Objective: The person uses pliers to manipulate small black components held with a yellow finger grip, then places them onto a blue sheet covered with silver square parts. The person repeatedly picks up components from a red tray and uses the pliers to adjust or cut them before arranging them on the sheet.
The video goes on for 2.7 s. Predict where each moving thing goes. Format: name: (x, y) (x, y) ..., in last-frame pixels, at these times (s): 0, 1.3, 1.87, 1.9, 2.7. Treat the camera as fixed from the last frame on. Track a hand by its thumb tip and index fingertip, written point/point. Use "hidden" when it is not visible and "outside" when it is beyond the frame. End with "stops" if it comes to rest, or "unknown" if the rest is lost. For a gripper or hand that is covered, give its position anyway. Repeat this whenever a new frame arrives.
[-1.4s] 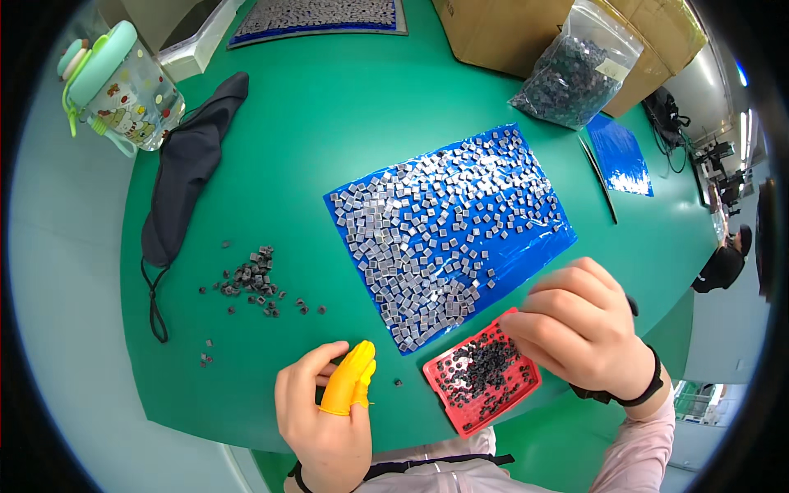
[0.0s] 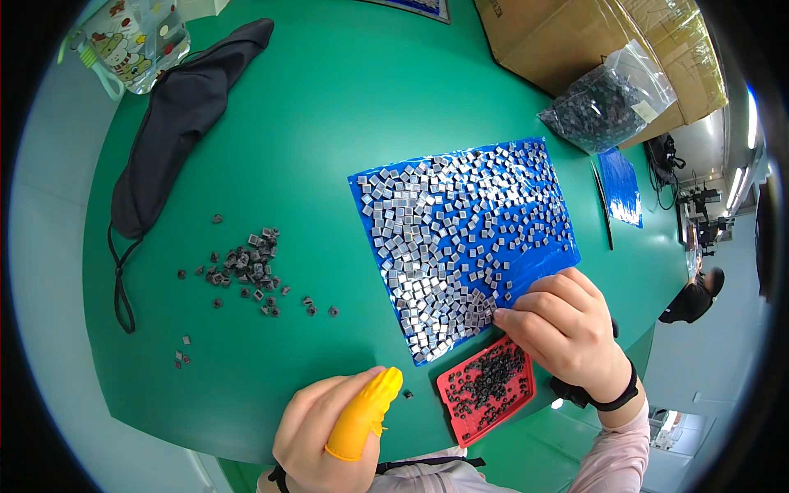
pliers with black and orange handles: (614, 328) (603, 326) (515, 436) stops
small black component: hidden (421, 439) (466, 444) stops
left hand: (368, 406)/(381, 381) (422, 442)/(409, 423) (447, 439)/(419, 408) (449, 439)/(419, 411) (446, 442)/(422, 416)
right hand: (517, 331)/(507, 314) (604, 336)/(613, 319) (505, 439)/(530, 408) (500, 440)/(524, 411) (492, 436)/(519, 407)

